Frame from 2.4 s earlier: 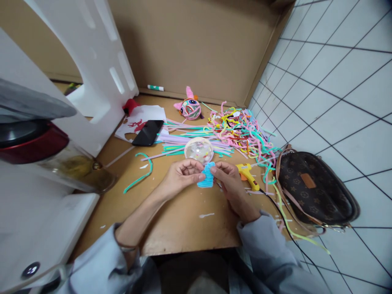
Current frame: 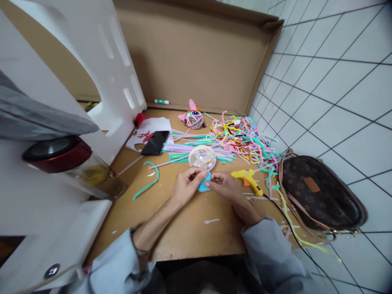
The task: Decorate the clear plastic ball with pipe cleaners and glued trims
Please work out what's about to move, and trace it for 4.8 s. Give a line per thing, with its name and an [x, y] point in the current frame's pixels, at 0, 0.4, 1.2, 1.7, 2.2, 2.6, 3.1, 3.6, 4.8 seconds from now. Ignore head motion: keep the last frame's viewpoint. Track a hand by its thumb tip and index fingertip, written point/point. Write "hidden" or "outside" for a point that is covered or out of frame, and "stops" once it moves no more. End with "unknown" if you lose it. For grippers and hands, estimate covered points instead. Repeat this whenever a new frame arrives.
blue pipe cleaner ear piece: [205, 182] [220, 164] [225, 145] [223, 153] [221, 156] [225, 153] [222, 155] [218, 157] [215, 158]
clear plastic ball with beads: [202, 158] [202, 158] [202, 159] [205, 165] [204, 166] [200, 165] [199, 165] stops
left hand: [207, 173]/[206, 177] [192, 161]/[189, 160] [193, 154]/[188, 146] [200, 169]/[198, 154] [206, 175]/[198, 153] [201, 169]/[191, 151] [198, 166]/[190, 151] [198, 168]/[193, 153] [198, 170]/[197, 152]
right hand: [201, 186]/[211, 188] [219, 167]/[221, 171] [220, 144]/[227, 150] [219, 155]/[222, 153] [218, 158]/[218, 155] [222, 155]/[222, 153] [218, 157]/[220, 154] [215, 160]/[216, 158] [211, 162]/[211, 160]

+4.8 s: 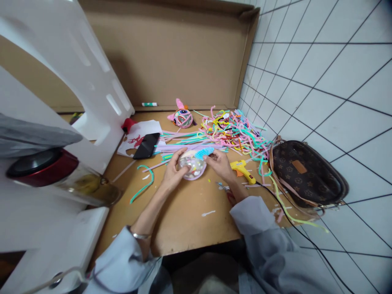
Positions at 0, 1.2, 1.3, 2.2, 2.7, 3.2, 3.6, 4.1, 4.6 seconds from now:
left hand: [190, 166]/[187, 149] [180, 160]/[178, 149] [180, 161]/[177, 149] [182, 159]/[184, 153] [185, 157]/[185, 153] [184, 157]/[185, 154] [185, 160]/[184, 156] [184, 162]/[183, 158] [180, 164]/[185, 155]
right hand: [202, 157]/[201, 155] [204, 156]/[204, 155] [205, 155]/[205, 154] [204, 154]/[204, 153] [208, 153]/[209, 151] [208, 154]/[209, 152] [206, 156]/[207, 153] [206, 157]/[207, 156] [205, 157]/[205, 159]

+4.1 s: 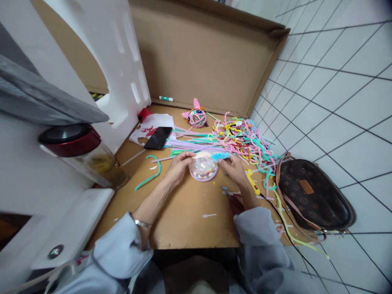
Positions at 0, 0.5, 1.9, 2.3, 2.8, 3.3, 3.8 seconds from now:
left hand: [195, 161]/[194, 156] [191, 162]/[197, 154] [202, 177]/[203, 155] [203, 178]/[205, 156] [207, 177]/[205, 157] [203, 160]/[206, 154] [204, 159]/[206, 155]

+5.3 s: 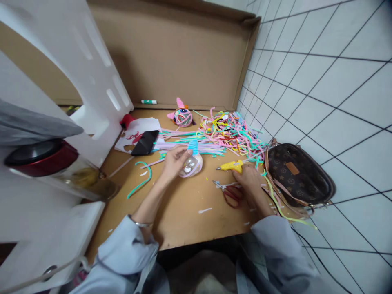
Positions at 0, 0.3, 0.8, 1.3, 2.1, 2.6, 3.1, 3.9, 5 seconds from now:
blue pipe cleaner ear piece: [194, 147] [185, 143] [181, 143] [185, 144] stops
yellow hot glue gun: [233, 167] [235, 158] [213, 144] [212, 147] stops
left hand: [192, 151]/[192, 154] [186, 148]/[184, 152] [181, 146]/[181, 152] [183, 148]/[185, 149] stops
right hand: [235, 170]/[241, 170] [234, 163]/[238, 165] [214, 151]/[219, 148] [217, 154]/[219, 151] [219, 154]/[219, 150] stops

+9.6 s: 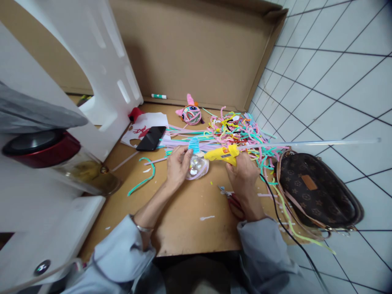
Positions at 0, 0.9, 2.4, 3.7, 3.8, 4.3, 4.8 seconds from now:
blue pipe cleaner ear piece: [194, 145] [195, 146] [195, 146] [213, 155] stops
yellow hot glue gun: [224, 154] [221, 153] [229, 172] [246, 179] stops
left hand: [191, 150]/[193, 152] [192, 151]/[194, 153] [191, 150]/[194, 150] [200, 164]/[197, 147] [200, 164]/[198, 148] [201, 165]/[199, 150] [202, 164]/[201, 160]
right hand: [232, 162]/[230, 156] [229, 161]/[228, 155] [224, 162]/[225, 154] [211, 157]/[212, 157] stops

